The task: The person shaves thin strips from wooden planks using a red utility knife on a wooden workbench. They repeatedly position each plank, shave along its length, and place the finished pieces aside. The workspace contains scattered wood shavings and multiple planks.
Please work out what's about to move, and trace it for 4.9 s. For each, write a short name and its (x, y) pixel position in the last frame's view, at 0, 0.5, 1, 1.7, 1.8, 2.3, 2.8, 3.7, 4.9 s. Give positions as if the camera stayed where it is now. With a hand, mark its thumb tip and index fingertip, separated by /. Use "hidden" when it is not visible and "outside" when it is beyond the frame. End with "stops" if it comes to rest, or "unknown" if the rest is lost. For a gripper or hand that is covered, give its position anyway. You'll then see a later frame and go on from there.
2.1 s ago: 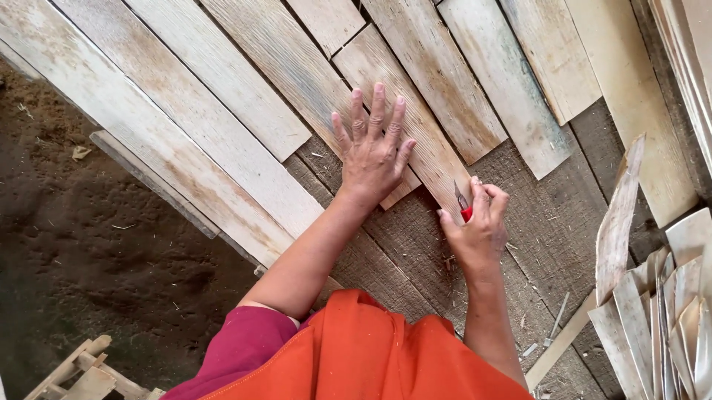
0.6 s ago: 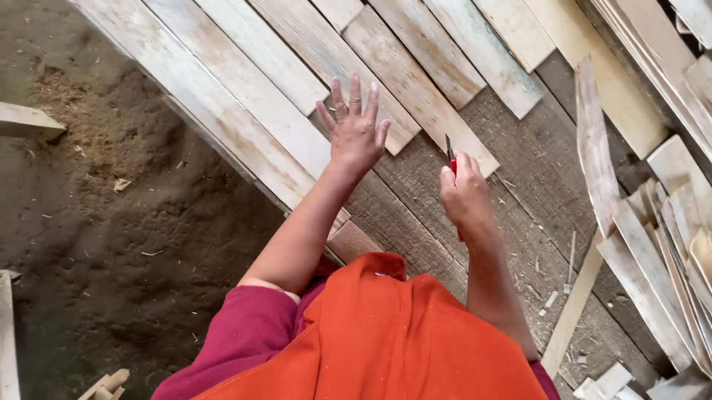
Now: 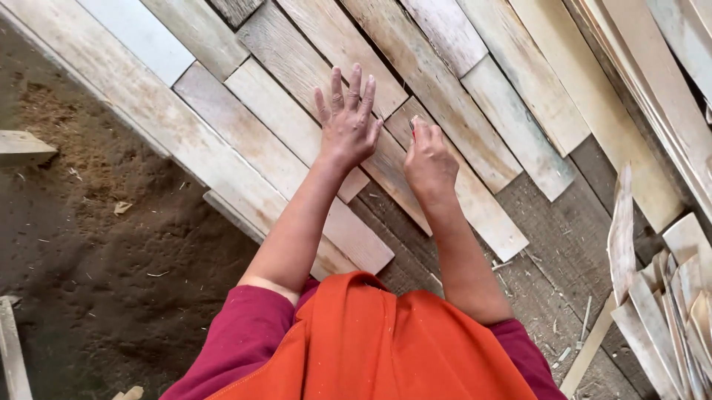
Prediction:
red utility knife: (413, 126) (412, 120) (413, 122) (448, 181) (449, 181) (456, 188) (484, 213) (512, 320) (609, 386)
pale veneer strip with split end: hidden hidden hidden (640, 346) (640, 346) (640, 346) (640, 346) (640, 346) (637, 365)
left hand: (384, 123)/(370, 77) (388, 122)/(373, 72) (389, 120)/(375, 71) (432, 164)/(432, 124) (428, 164)/(432, 124) (427, 164)/(427, 126) (426, 164)/(427, 126) (477, 285)/(494, 270) (595, 329)/(583, 322)
right hand: (414, 143)/(415, 124) (411, 132)/(414, 112) (411, 130)/(415, 111) (446, 190)/(454, 175) (446, 189)/(451, 177) (455, 197)/(460, 179) (483, 217)/(486, 205) (503, 322)/(515, 317) (635, 377)/(625, 378)

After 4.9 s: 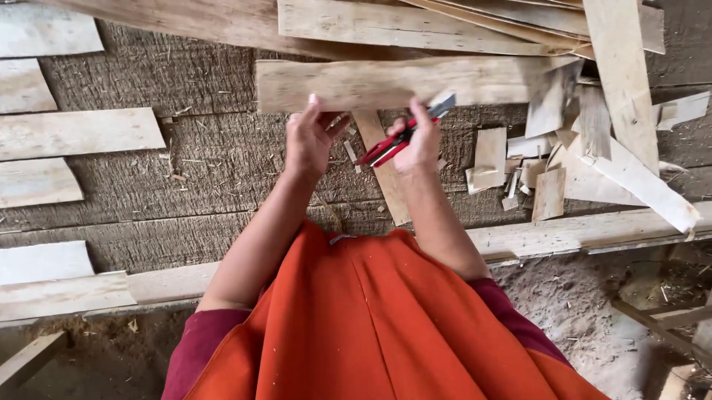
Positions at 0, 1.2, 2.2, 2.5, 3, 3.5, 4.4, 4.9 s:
red utility knife: (403, 136) (424, 145) (413, 51) (424, 36) (414, 76) (407, 68) (391, 50) (378, 71)
pale veneer strip with split end: (406, 83) (337, 119) (465, 115) stops
long reddish-brown veneer strip: (250, 24) (250, 24) (240, 10) (223, 28) (275, 75) (373, 74) (504, 53) outside
left hand: (315, 101)/(324, 102) (246, 141)/(263, 139) (301, 34)/(306, 50) (311, 54)/(330, 67) (325, 94)/(337, 96) (332, 82)/(342, 95) (342, 83)/(332, 55) outside
right hand: (412, 99)/(416, 109) (414, 159)/(423, 145) (406, 58)/(411, 33) (415, 33)/(424, 15) (411, 86)/(406, 72) (403, 80)/(393, 59) (381, 51)/(380, 39) (353, 75)/(371, 45)

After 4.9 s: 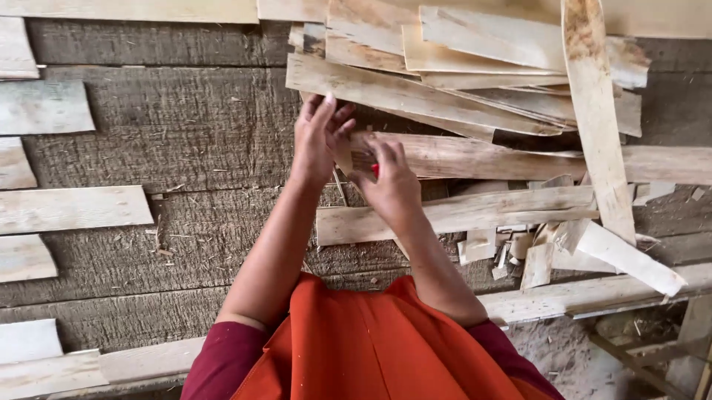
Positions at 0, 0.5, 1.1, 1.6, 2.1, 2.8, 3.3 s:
red utility knife: (375, 169) (421, 170) (463, 148) (344, 264) (370, 265) (393, 264) (353, 309)
bunch of pale veneer strips: (423, 99) (427, 98) (436, 126) (313, 192) (386, 214) (422, 199) (454, 208)
narrow tan wood strip: (354, 164) (354, 164) (354, 164) (354, 164) (354, 164) (368, 306) (322, 360)
left hand: (328, 98)/(322, 88) (358, 102)/(351, 98) (394, 173)/(382, 149) (289, 193)/(336, 155) (236, 245)/(255, 221) (305, 233)/(289, 214) (352, 237)/(326, 215)
right hand: (350, 172)/(368, 145) (420, 182)/(423, 173) (471, 156)/(461, 129) (351, 246)/(336, 230) (367, 277)/(367, 266) (382, 283)/(396, 266) (338, 335)/(350, 303)

